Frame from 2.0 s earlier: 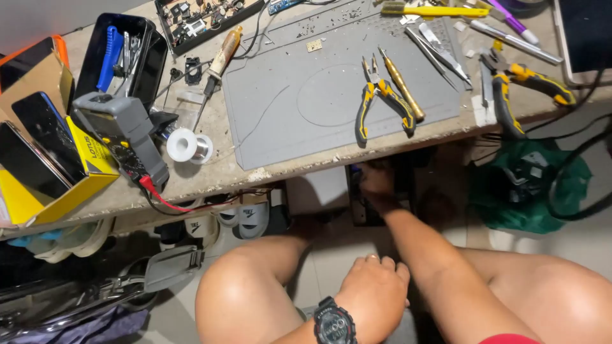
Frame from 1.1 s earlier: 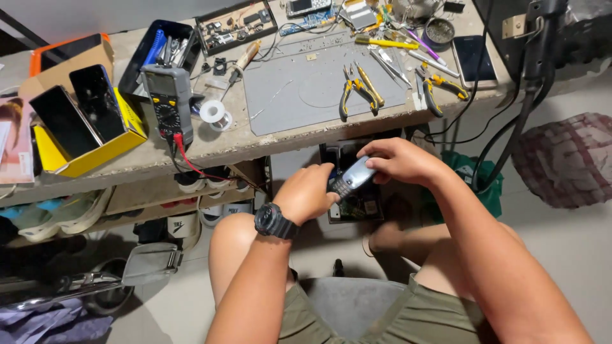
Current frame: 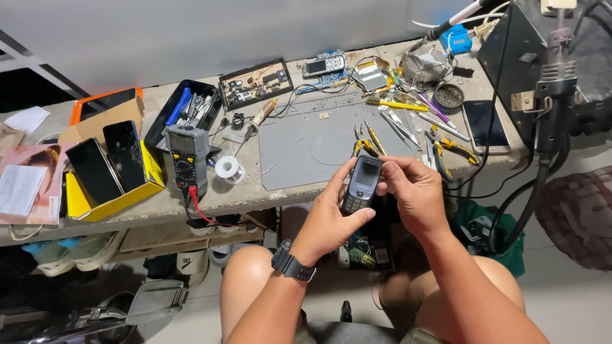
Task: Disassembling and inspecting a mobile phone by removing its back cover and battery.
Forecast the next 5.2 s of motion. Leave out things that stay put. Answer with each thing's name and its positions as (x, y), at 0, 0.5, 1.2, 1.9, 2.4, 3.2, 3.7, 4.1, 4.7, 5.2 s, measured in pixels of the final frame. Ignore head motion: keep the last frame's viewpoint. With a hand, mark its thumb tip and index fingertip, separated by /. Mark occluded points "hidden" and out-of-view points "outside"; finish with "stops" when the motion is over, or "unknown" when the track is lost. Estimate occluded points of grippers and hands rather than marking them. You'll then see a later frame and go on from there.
dark keypad phone: (361, 185) (340, 162) (329, 153) (333, 174) (336, 175) (326, 158) (326, 157) (333, 166) (326, 168) (298, 167)
dark phone back cover: hidden (340, 162) (331, 150) (337, 172) (340, 173) (327, 154) (326, 154) (348, 150) (339, 140) (331, 143)
left hand: (370, 212)/(354, 159) (321, 144)/(360, 144) (313, 135)/(321, 130) (318, 151)/(326, 158) (321, 154)/(333, 166) (351, 175)/(309, 135) (346, 179)/(303, 137) (336, 183)/(316, 134) (307, 158)/(319, 140) (289, 157)/(294, 149)
right hand: (388, 164)/(384, 158) (370, 149)/(363, 141) (355, 151)/(352, 144) (348, 180)/(346, 168) (351, 178)/(347, 174) (348, 180)/(339, 160) (351, 179)/(333, 162) (375, 170)/(359, 151) (366, 165)/(357, 151) (345, 169)/(338, 162)

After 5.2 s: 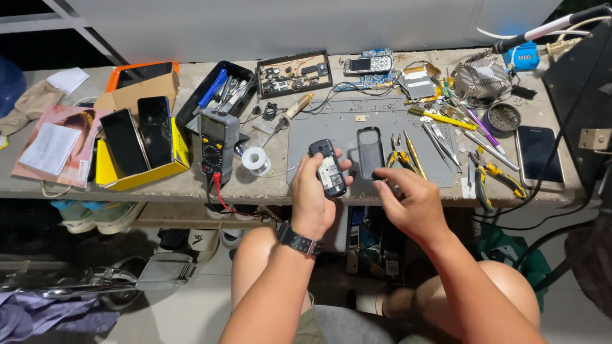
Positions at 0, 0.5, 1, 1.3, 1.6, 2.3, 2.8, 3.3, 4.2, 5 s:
dark keypad phone: (327, 168) (322, 168) (324, 165) (327, 166) (342, 167) (322, 167) (332, 167) (336, 165) (354, 167) (353, 168)
dark phone back cover: (370, 153) (334, 152) stops
yellow and black needle-nose pliers: (398, 155) (398, 155) (397, 143) (413, 151) stops
gold precision screwdriver: (414, 155) (414, 155) (419, 141) (436, 153) stops
left hand: (319, 157)/(325, 149) (324, 154)/(321, 149) (337, 172)/(323, 147) (337, 173)/(327, 145) (328, 159)/(333, 151) (310, 150)/(330, 150) (316, 151)/(339, 154) (320, 152)/(342, 150) (341, 153)/(362, 147) (340, 155)/(359, 150)
right hand: (378, 181)/(372, 173) (358, 178)/(350, 166) (394, 176)/(387, 168) (382, 169)/(376, 156) (339, 199)/(337, 165) (338, 202)/(330, 185) (340, 201)/(335, 179) (364, 184)/(355, 179) (383, 186)/(382, 186) (374, 191)/(373, 190)

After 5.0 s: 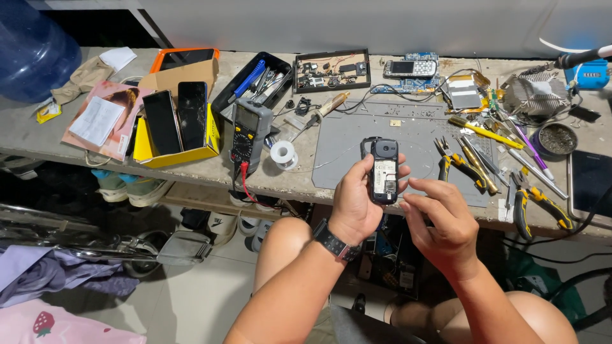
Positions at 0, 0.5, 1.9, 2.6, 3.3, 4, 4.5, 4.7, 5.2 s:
dark keypad phone: (384, 171) (385, 171) (386, 174) (387, 175) (392, 174) (393, 170) (399, 171) stops
left hand: (372, 157)/(392, 153) (373, 158)/(393, 155) (376, 158)/(398, 157) (375, 158)/(397, 156) (381, 161)/(398, 151) (392, 163)/(387, 143) (391, 179)/(390, 145) stops
right hand: (406, 198)/(405, 197) (404, 197)/(402, 197) (402, 200)/(398, 200) (400, 201)/(398, 200) (397, 203)/(398, 196) (412, 202)/(420, 175) (422, 194)/(419, 179) (419, 195)/(420, 175) (417, 195)/(421, 171)

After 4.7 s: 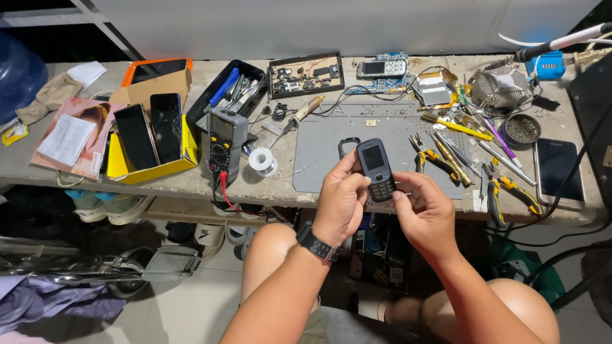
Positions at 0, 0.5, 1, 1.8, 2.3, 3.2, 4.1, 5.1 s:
dark keypad phone: (376, 170) (378, 170) (399, 161) (348, 168) (320, 169) (340, 178) (370, 217) (298, 228)
dark phone back cover: (347, 149) (347, 149) (347, 149) (347, 149) (349, 167) (357, 177) (377, 263) (289, 267)
left hand: (368, 183)/(364, 147) (372, 182)/(367, 143) (326, 147)/(320, 127) (355, 157)/(351, 150) (301, 142)/(332, 133) (341, 151)/(346, 144) (344, 180)/(378, 174) (310, 210)/(318, 195)
right hand: (397, 192)/(396, 173) (396, 192)/(398, 169) (418, 179)/(420, 162) (374, 193)/(370, 178) (353, 184)/(356, 175) (358, 205)/(368, 174) (371, 254)/(379, 219) (385, 238)/(389, 245)

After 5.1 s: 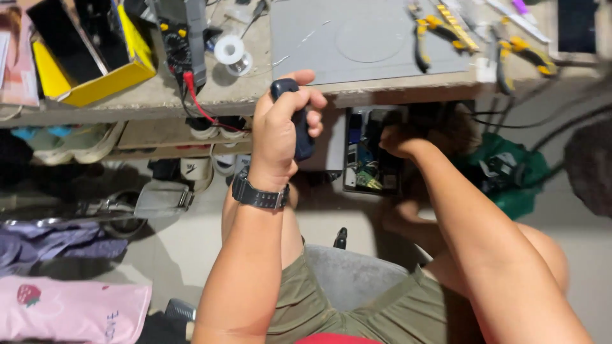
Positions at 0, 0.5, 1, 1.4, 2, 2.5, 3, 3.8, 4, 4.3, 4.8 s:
dark keypad phone: (293, 118) (270, 118) (268, 123) (280, 148) (301, 157) (310, 142) (305, 165) (367, 90) (391, 87) (405, 116) (419, 69)
dark phone back cover: (293, 118) (270, 118) (268, 122) (280, 147) (301, 157) (310, 141) (305, 165) (367, 90) (390, 87) (405, 116) (419, 69)
black touchscreen phone: hidden hidden hidden hidden hidden (365, 147) (357, 130) (342, 56) (367, 59) (398, 64) (331, 52)
left hand: (305, 94)/(311, 78) (271, 95)/(276, 83) (265, 107)/(268, 96) (276, 131)/(276, 122) (298, 134)/(298, 118) (309, 114)/(306, 101) (291, 132)/(264, 128) (333, 30)/(361, 44) (371, 36)/(387, 50) (406, 83)/(430, 53) (348, 59)/(357, 21)
right hand: (380, 145)/(384, 151) (357, 146)/(360, 140) (360, 133)/(364, 125) (358, 128)/(361, 119) (375, 125)/(385, 117) (384, 147)/(378, 139) (390, 133)/(377, 113) (421, 78)/(422, 57) (398, 106)/(404, 79) (405, 114)/(409, 93) (422, 90)/(445, 55)

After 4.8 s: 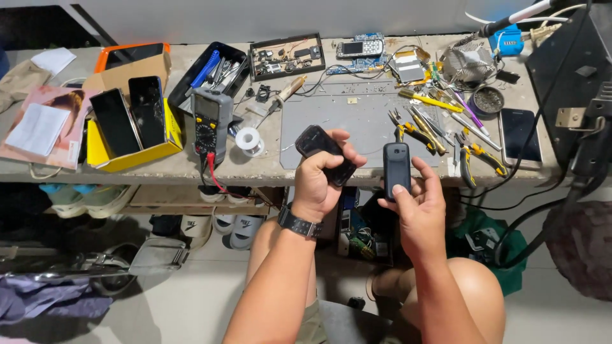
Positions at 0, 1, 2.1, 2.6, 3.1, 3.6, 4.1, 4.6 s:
dark keypad phone: (397, 171) (374, 123) stops
black touchscreen phone: (325, 156) (325, 151) (339, 137) (370, 133) (360, 130) (348, 128) (348, 127) (359, 128)
left hand: (338, 162)/(345, 135) (342, 155)/(347, 147) (317, 109)/(359, 116) (362, 128)/(367, 108) (352, 129)/(357, 109) (341, 127)/(343, 109) (341, 127)/(344, 107) (357, 134)/(355, 111)
right hand: (399, 188)/(417, 162) (384, 148)/(376, 122) (346, 150)/(342, 139) (374, 147)/(373, 135) (368, 145)/(364, 129) (365, 142)/(356, 128) (363, 141)/(354, 125) (371, 141)/(363, 127)

